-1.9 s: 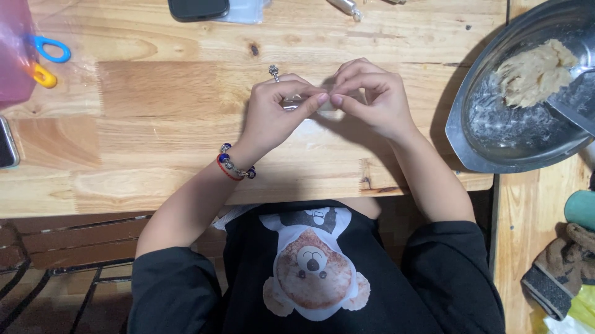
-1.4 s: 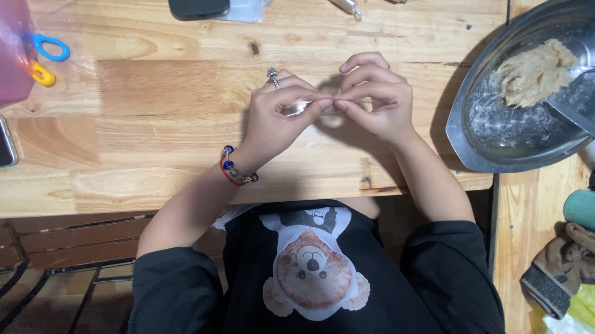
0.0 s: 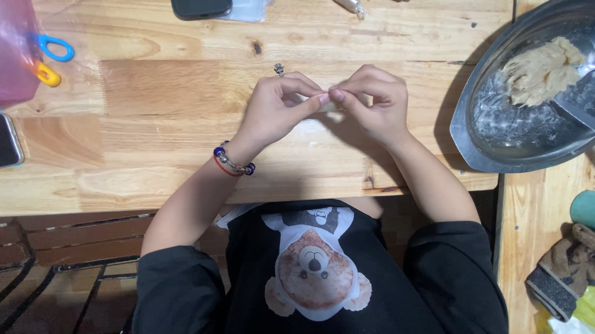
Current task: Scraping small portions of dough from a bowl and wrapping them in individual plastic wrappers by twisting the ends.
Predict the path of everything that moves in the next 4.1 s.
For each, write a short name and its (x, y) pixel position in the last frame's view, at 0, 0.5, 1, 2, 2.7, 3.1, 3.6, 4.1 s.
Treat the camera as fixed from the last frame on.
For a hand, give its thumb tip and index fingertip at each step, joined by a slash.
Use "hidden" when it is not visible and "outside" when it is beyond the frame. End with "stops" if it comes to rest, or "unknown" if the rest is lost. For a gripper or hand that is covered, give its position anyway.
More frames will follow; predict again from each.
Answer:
dough piece in clear plastic wrapper: (326, 104) (332, 98) (326, 96) (329, 103) (329, 87) (331, 98) (329, 101) (329, 104)
left hand: (325, 100)/(328, 94) (325, 90)/(330, 83) (324, 90)/(329, 80) (328, 96)/(328, 100) (302, 73)/(330, 73) (327, 95)/(329, 92) (332, 101)/(334, 91) (329, 105)/(329, 100)
right hand: (333, 88)/(333, 92) (344, 79)/(336, 80) (330, 91)/(327, 87) (333, 96)/(341, 101) (352, 73)/(342, 75) (335, 95)/(337, 88) (334, 92)/(332, 87) (330, 96)/(330, 91)

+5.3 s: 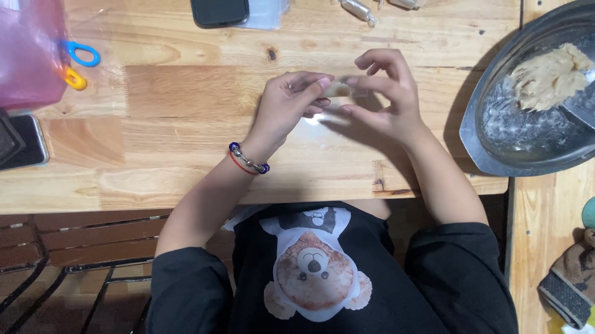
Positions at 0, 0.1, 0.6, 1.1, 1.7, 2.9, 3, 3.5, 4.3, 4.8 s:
left hand: (327, 81)/(332, 78) (330, 84)/(336, 83) (331, 84)/(340, 78) (339, 89)/(338, 75) (333, 85)/(337, 76) (332, 82)/(334, 80) (332, 83)/(334, 80) (335, 78)/(339, 76) (328, 82)/(335, 82) (337, 86)/(339, 81)
right hand: (343, 100)/(350, 82) (335, 101)/(340, 87) (336, 98)/(340, 85) (340, 97)/(349, 81) (355, 89)/(364, 89) (336, 96)/(338, 86) (334, 97)/(336, 87) (336, 97)/(340, 84) (335, 94)/(336, 89) (343, 90)/(347, 84)

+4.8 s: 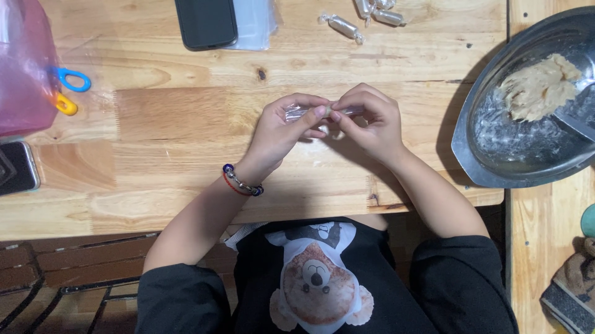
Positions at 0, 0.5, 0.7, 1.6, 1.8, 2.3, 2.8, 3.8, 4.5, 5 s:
dough piece in clear plastic wrapper: (326, 111) (326, 112) (327, 112) (335, 109) (335, 111) (329, 112) (331, 108) (329, 113) (334, 116) (339, 123)
left hand: (323, 109)/(326, 102) (324, 116)/(323, 104) (324, 116)/(323, 106) (327, 120)/(325, 111) (331, 123)/(332, 117) (329, 123)/(329, 127) (332, 120)/(328, 81) (311, 109)/(329, 129) (308, 108)/(317, 139) (308, 114)/(318, 141)
right hand: (331, 112)/(334, 105) (330, 112)/(334, 104) (330, 114)/(333, 109) (365, 108)/(380, 91) (351, 102)/(336, 91) (339, 106)/(338, 100) (345, 100)/(346, 96) (341, 110)/(344, 105) (363, 105)/(347, 127) (378, 116)/(354, 133)

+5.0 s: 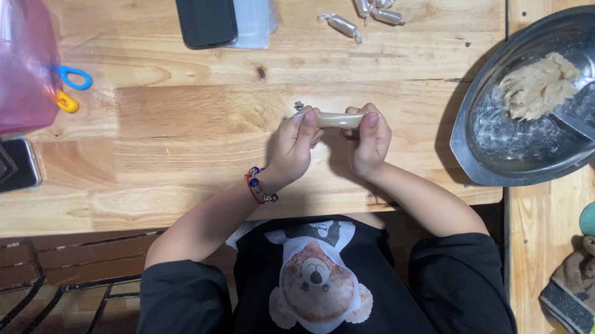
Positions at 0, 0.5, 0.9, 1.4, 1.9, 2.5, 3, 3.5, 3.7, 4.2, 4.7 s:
dough piece in clear plastic wrapper: (337, 120) (335, 121) (334, 123) (336, 119) (335, 121) (334, 121) (335, 122) (336, 123) (335, 123) (337, 144) (340, 151)
left hand: (307, 110)/(317, 138) (308, 111)/(315, 140) (312, 113)/(317, 141) (305, 118)/(312, 143) (308, 114)/(315, 140) (306, 113)/(315, 141) (312, 117)/(319, 135) (311, 118)/(317, 135) (312, 119)/(317, 135) (316, 138)/(337, 110) (344, 194)/(325, 111)
right hand: (376, 112)/(352, 130) (367, 113)/(353, 133) (363, 116)/(353, 135) (368, 109)/(352, 131) (365, 114)/(350, 132) (362, 113)/(349, 133) (361, 116)/(350, 136) (364, 118)/(351, 135) (363, 118)/(351, 135) (355, 161)/(355, 159) (351, 180)/(352, 169)

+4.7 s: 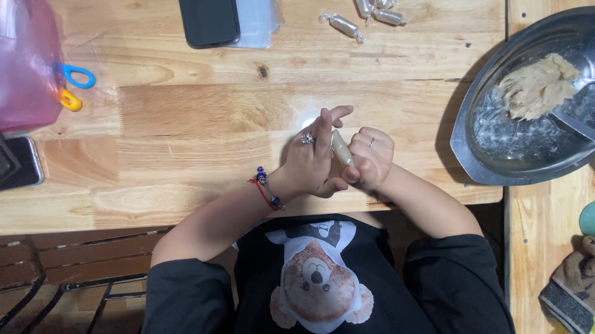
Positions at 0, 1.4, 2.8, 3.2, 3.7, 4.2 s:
dough piece in clear plastic wrapper: (341, 148) (352, 141) (340, 135) (339, 136) (354, 181) (330, 116)
left hand: (345, 192)/(327, 109) (337, 138)/(356, 113) (347, 142)/(337, 127) (340, 142)/(337, 126) (354, 189)/(357, 177) (336, 126)/(324, 113)
right hand: (352, 178)/(353, 168) (368, 165)/(363, 157) (355, 141)/(360, 137) (374, 139)/(355, 149) (372, 180)/(338, 166) (342, 118)/(343, 107)

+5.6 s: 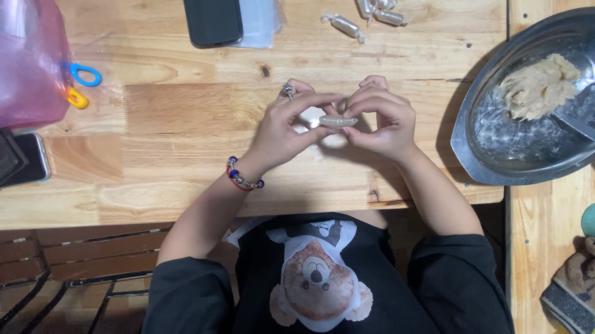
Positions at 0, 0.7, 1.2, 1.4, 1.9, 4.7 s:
dough piece in clear plastic wrapper: (337, 122) (333, 118) (341, 129) (341, 132) (337, 130) (234, 45)
wrapped dough roll with twisted ends: (345, 26) (345, 26) (345, 26) (345, 26) (345, 26) (274, 8)
left hand: (339, 129)/(340, 101) (333, 122)/(334, 108) (341, 133)/(341, 117) (344, 137)/(347, 119) (341, 136)/(341, 128) (239, 49)/(237, 43)
right hand: (335, 125)/(345, 118) (359, 106)/(340, 113) (352, 119)/(344, 126) (346, 122)/(339, 127) (344, 114)/(336, 114) (279, 10)/outside

